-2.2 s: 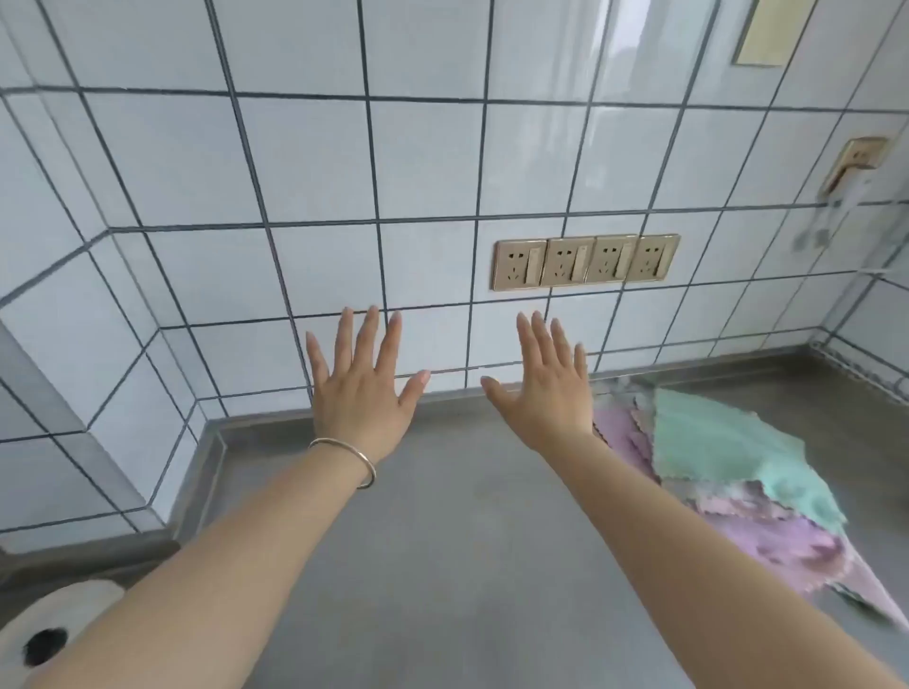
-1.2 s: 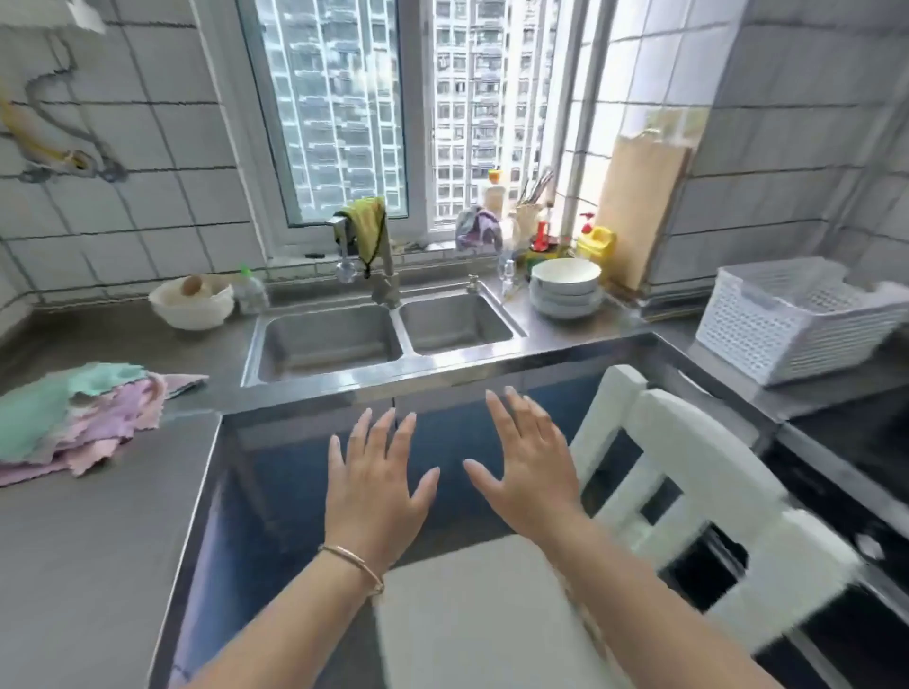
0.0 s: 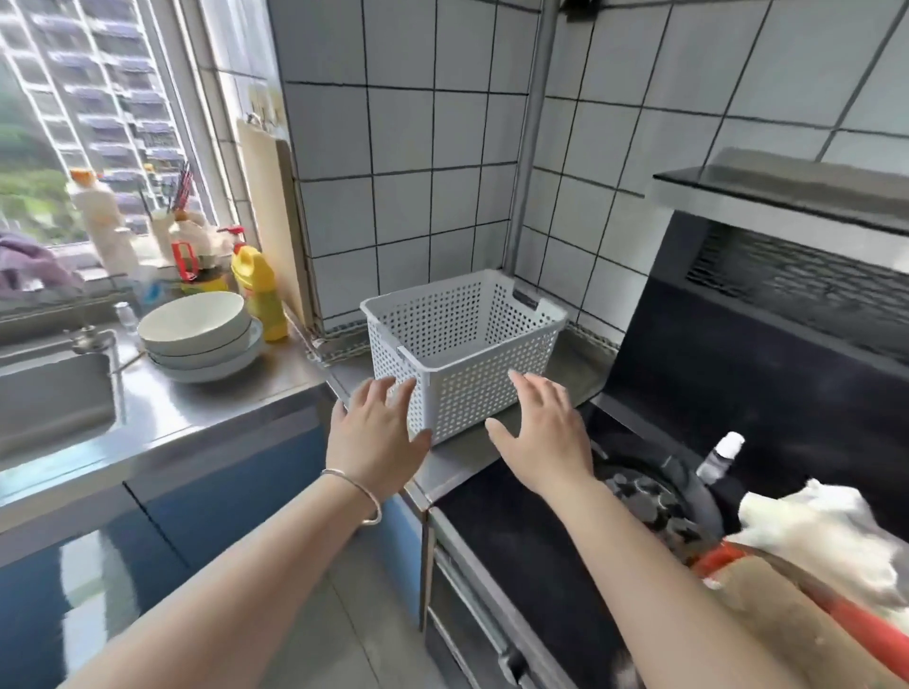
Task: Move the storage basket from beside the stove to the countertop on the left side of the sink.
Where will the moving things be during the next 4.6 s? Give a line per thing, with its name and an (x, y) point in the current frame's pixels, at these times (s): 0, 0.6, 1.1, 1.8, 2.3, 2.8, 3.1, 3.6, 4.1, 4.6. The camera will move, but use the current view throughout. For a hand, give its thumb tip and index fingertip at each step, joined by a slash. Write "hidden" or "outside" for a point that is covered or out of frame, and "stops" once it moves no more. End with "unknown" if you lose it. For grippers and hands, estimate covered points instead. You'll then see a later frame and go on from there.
white perforated plastic basket: (463, 352) (455, 362) (453, 372) (371, 339) (21, 394) hidden hidden hidden hidden hidden
left hand: (431, 421)/(411, 370) (412, 318)/(395, 307) (383, 335)/(385, 348) (259, 294)/(274, 296) outside unknown
right hand: (489, 413)/(515, 362) (518, 296)/(517, 285) (529, 300)/(532, 297) (464, 257)/(469, 266) (190, 235)/(207, 240) unknown

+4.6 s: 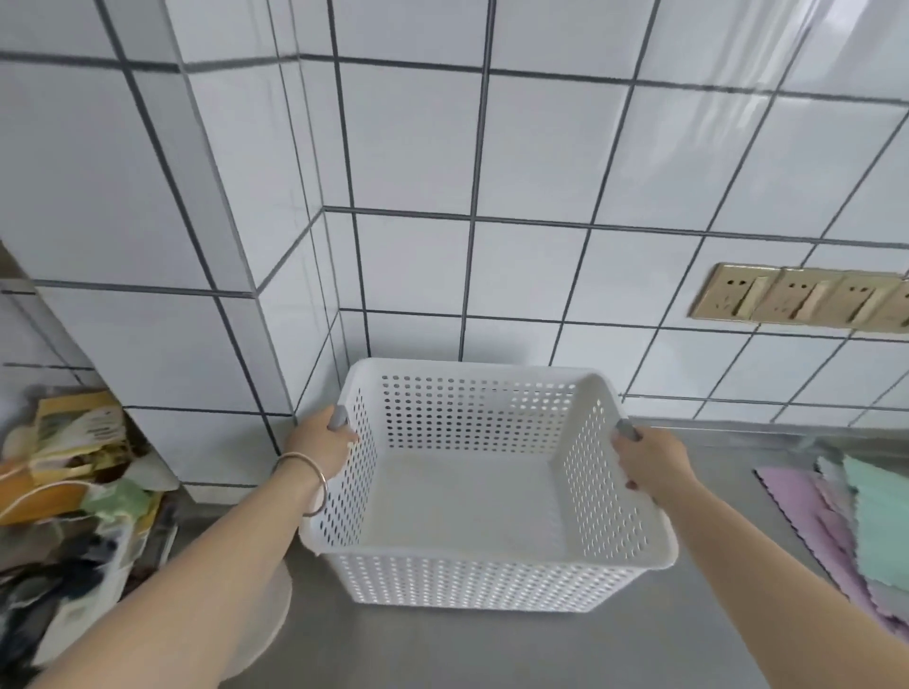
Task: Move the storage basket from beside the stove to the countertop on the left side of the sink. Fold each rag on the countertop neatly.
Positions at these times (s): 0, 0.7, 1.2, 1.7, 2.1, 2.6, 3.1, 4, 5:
white perforated plastic basket: (480, 486) (472, 465) (446, 460) stops
green and pink rag: (881, 519) (881, 519) (881, 519) (881, 519) (881, 519) outside (870, 496) (697, 606) (701, 664)
left hand: (346, 432)/(332, 427) (327, 423)/(342, 415) (572, 453)/(570, 420) (901, 621)/(903, 594) outside (906, 588)/outside outside/(867, 441) outside (664, 605)/(676, 626)
right hand: (625, 423)/(623, 459) (599, 400)/(596, 429) (677, 510)/(673, 479) outside outside outside outside outside (823, 634)/(867, 650)

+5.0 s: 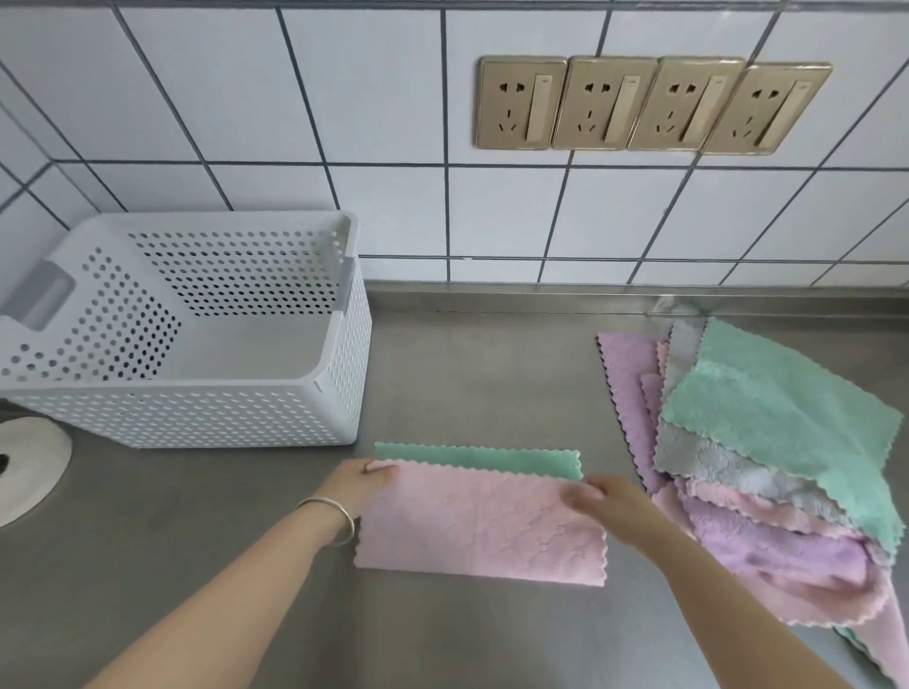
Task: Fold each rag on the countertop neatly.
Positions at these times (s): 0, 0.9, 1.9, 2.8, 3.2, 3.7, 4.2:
green and pink rag: (480, 517) (479, 508) (478, 504) (418, 496) (422, 499) (422, 496) (437, 381)
left hand: (396, 468)/(394, 486) (398, 443)/(385, 448) (488, 547)/(498, 479) (386, 481)/(385, 460) (388, 482)/(373, 456) (430, 566)/(425, 500) (443, 418)/(439, 380)
right hand: (565, 494)/(592, 509) (571, 465)/(588, 447) (573, 537)/(580, 553) (449, 602)/(437, 506) (425, 603)/(436, 508) (427, 597)/(438, 506) (437, 422)/(449, 390)

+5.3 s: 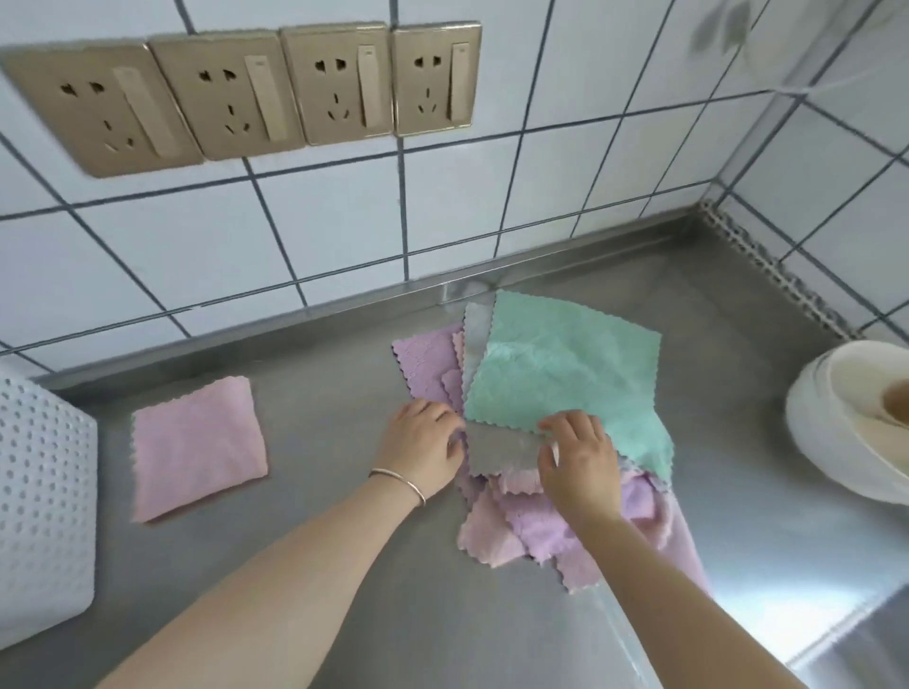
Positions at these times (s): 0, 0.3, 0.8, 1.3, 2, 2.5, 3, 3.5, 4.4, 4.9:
green and pink rag: (571, 372) (581, 371) (543, 324) (303, 280) (312, 617) outside (330, 636) (332, 628) (326, 631) (328, 624)
left hand: (450, 456)/(458, 443) (499, 412)/(513, 382) (479, 301)/(480, 305) outside outside outside (174, 643)/(181, 643) (173, 632)/(169, 630) outside/(211, 655) outside/(321, 587)
right hand: (551, 462)/(544, 439) (572, 426)/(562, 416) (625, 363)/(614, 342) (479, 207)/(458, 194) (437, 679)/(426, 670) (417, 650)/(438, 674) (405, 558)/(408, 557) (409, 542)/(413, 529) (442, 616)/(461, 568) (438, 636)/(448, 645)

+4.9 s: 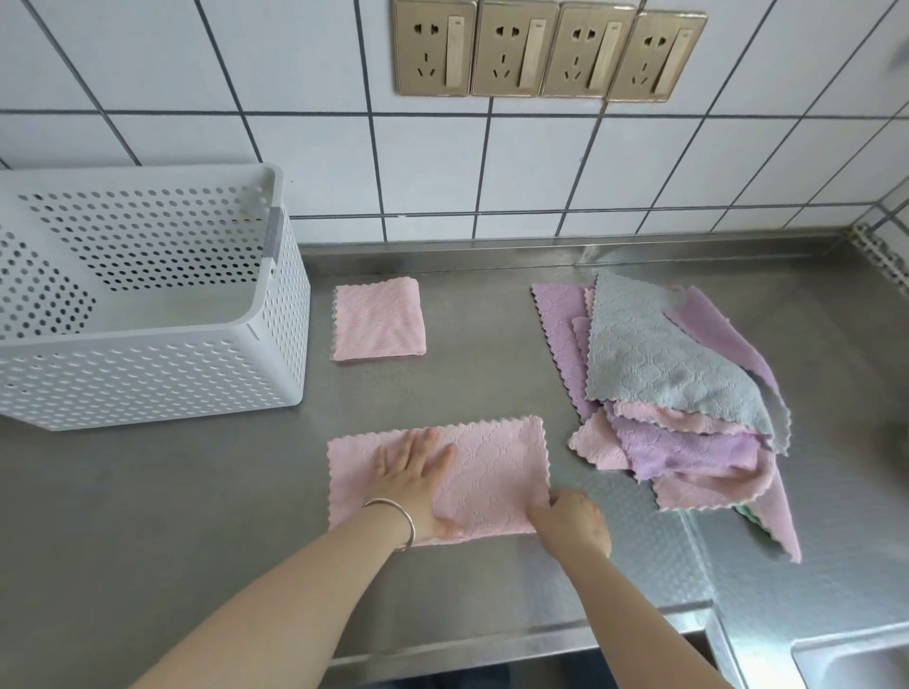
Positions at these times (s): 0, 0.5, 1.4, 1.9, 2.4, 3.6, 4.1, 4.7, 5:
green and pink rag: (440, 480) (410, 474) (396, 481) (377, 488) (364, 489) (369, 469) (380, 316) (378, 308) (378, 308)
left hand: (460, 524)/(451, 441) (414, 443)/(413, 466) (362, 449)/(363, 459) (325, 468)/(319, 458) (305, 481)/(302, 466) (336, 483)/(323, 493) (341, 330)/(339, 303) (339, 316)/(348, 300) (380, 315)/(365, 294)
right hand: (538, 502)/(541, 516) (436, 527)/(425, 495) (439, 544)/(416, 495) (413, 554)/(393, 504) (391, 541)/(385, 501) (410, 482)/(417, 493) (418, 330)/(424, 338) (410, 318)/(424, 310) (393, 327)/(384, 298)

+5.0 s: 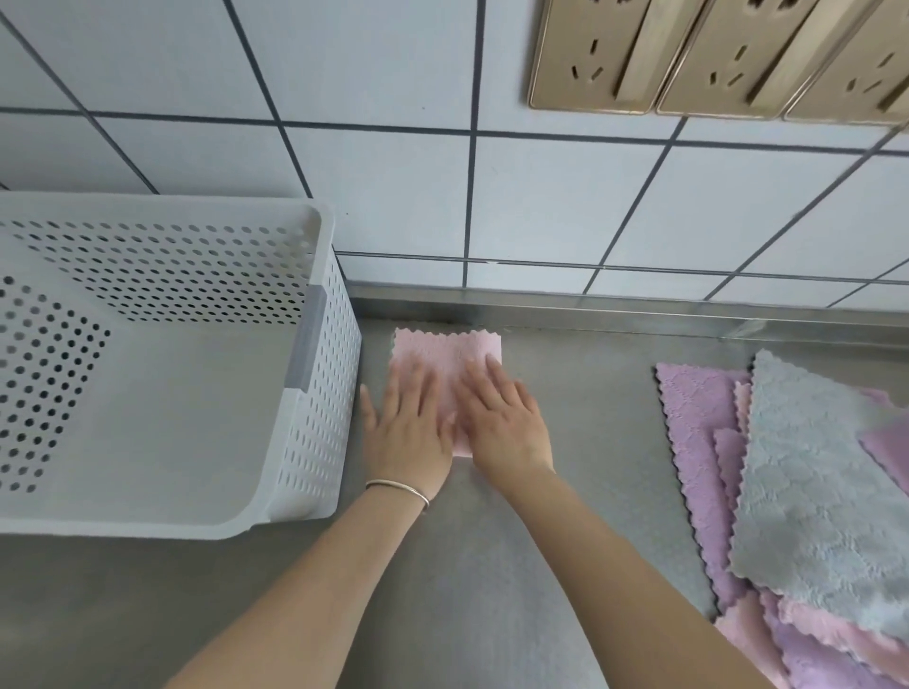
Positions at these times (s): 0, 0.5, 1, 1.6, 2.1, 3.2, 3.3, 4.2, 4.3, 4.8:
grey and purple rag: (827, 490) (827, 490) (827, 490) (885, 505) (616, 420) (485, 621) (487, 648) (480, 643) stops
left hand: (447, 409)/(429, 366) (449, 414)/(434, 360) (730, 619)/(757, 582) (852, 506)/(856, 499) (592, 247)/(579, 228) outside outside (331, 617)/(339, 605) (334, 611)/(341, 598) (353, 623)/(327, 579)
right hand: (462, 418)/(453, 373) (517, 438)/(511, 397) (879, 664)/(846, 599) outside outside outside outside (631, 660)/outside (626, 655)/outside (630, 682)/(666, 650)

